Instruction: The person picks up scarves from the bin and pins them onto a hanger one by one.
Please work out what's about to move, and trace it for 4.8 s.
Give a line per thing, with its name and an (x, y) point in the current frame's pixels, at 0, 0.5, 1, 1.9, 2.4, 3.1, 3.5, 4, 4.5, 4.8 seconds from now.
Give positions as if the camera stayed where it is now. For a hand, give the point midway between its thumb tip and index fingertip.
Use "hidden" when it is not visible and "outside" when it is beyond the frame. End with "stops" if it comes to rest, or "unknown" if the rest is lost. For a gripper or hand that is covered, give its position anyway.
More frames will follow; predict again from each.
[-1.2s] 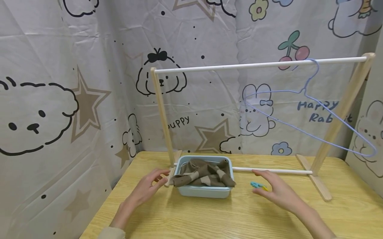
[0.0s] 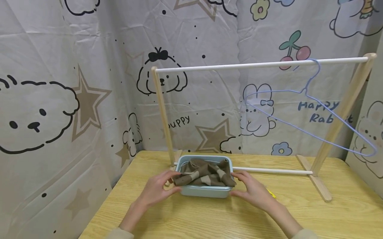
brown plaid scarf: (204, 174) (204, 174) (203, 172) (195, 162) (191, 154) (185, 138) (176, 121) (170, 119) (173, 125) (176, 130)
left hand: (181, 180) (183, 178) (180, 161) (170, 120) (165, 103) (153, 69) (144, 44) (137, 39) (139, 41) (141, 48)
right hand: (228, 180) (228, 180) (228, 180) (226, 181) (227, 181) (226, 181) (226, 181) (232, 177) (249, 170) (259, 166)

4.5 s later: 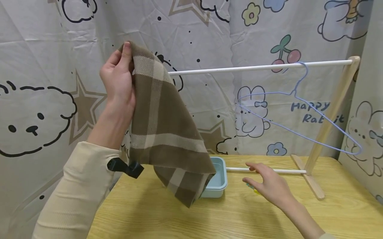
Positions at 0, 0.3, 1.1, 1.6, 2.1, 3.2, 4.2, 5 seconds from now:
brown plaid scarf: (168, 126) (170, 131) (175, 138) (176, 141) (176, 142) (175, 143) (185, 141) (202, 146)
light blue wire hanger: (294, 96) (294, 96) (294, 96) (294, 96) (294, 96) (295, 95) (288, 87) (240, 115)
left hand: (133, 47) (136, 54) (150, 68) (152, 72) (153, 73) (153, 77) (159, 69) (191, 81)
right hand: (243, 169) (252, 165) (279, 148) (302, 133) (327, 123) (330, 122) (328, 118) (286, 145)

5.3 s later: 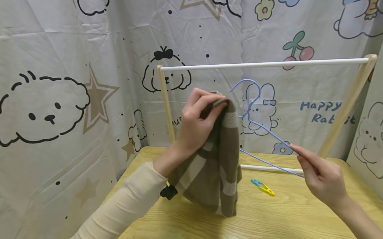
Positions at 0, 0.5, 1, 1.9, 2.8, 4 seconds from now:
brown plaid scarf: (212, 159) (223, 171) (222, 174) (229, 164) (222, 187) (237, 189)
light blue wire hanger: (248, 119) (253, 117) (244, 122) (230, 128) (240, 124) (239, 127)
left hand: (224, 102) (238, 134) (238, 151) (231, 120) (235, 166) (229, 159)
right hand: (293, 151) (295, 155) (290, 160) (273, 171) (283, 161) (285, 165)

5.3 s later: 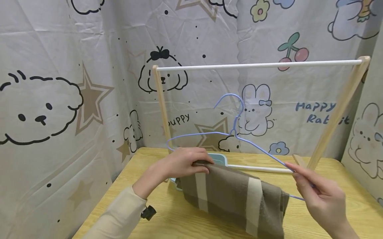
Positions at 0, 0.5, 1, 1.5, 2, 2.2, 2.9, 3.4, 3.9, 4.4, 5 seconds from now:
brown plaid scarf: (231, 196) (227, 200) (219, 211) (230, 199) (229, 199) (228, 201) (221, 200) (209, 183) (205, 178) (204, 179) (207, 181)
light blue wire hanger: (234, 135) (224, 140) (206, 146) (226, 134) (225, 137) (223, 139) (213, 137) (197, 123) (194, 121) (195, 122) (200, 126)
left hand: (211, 167) (222, 175) (248, 177) (194, 146) (173, 143) (175, 146) (163, 149) (150, 143) (149, 143) (152, 144) (157, 145)
right hand: (288, 169) (277, 169) (262, 173) (283, 165) (282, 164) (281, 165) (272, 159) (274, 157) (264, 169) (258, 180) (259, 186)

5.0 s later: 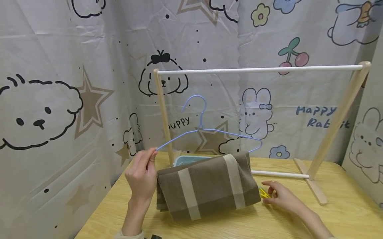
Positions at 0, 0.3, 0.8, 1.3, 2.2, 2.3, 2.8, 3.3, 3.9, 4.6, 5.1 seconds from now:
brown plaid scarf: (208, 187) (208, 186) (209, 186) (209, 186) (214, 186) (214, 187) (218, 187) (219, 187) (220, 188) stops
light blue wire hanger: (201, 129) (199, 129) (200, 129) (205, 128) (212, 129) (212, 129) (214, 128) (217, 129) (220, 130) (216, 127) (216, 126)
yellow clothespin: (264, 194) (264, 194) (272, 186) (271, 165) (254, 157) (250, 156) (230, 152) (215, 149) (197, 154) (179, 161) (176, 164)
left hand: (158, 149) (157, 149) (157, 149) (160, 149) (167, 149) (167, 149) (170, 149) (173, 150) (174, 150) (170, 150) (168, 150)
right hand: (260, 190) (261, 191) (269, 183) (270, 164) (253, 154) (249, 153) (231, 150) (216, 148) (199, 155) (182, 161) (180, 163)

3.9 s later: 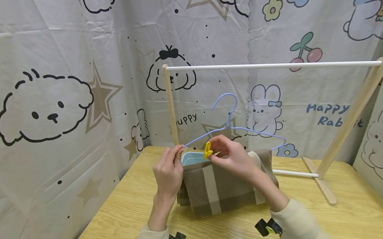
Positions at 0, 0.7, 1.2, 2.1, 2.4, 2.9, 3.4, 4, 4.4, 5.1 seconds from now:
brown plaid scarf: (229, 185) (228, 186) (228, 187) (227, 179) (220, 183) (214, 181) stops
light blue wire hanger: (229, 127) (225, 124) (226, 123) (221, 123) (217, 122) (209, 122) stops
yellow clothespin: (208, 151) (191, 158) (188, 160) (182, 163) (179, 163) (172, 162) stops
left hand: (183, 146) (179, 146) (177, 146) (173, 145) (169, 144) (163, 144) stops
right hand: (207, 151) (190, 157) (189, 159) (185, 156) (201, 157) (225, 157) (245, 158) (261, 163) (265, 166) (264, 173)

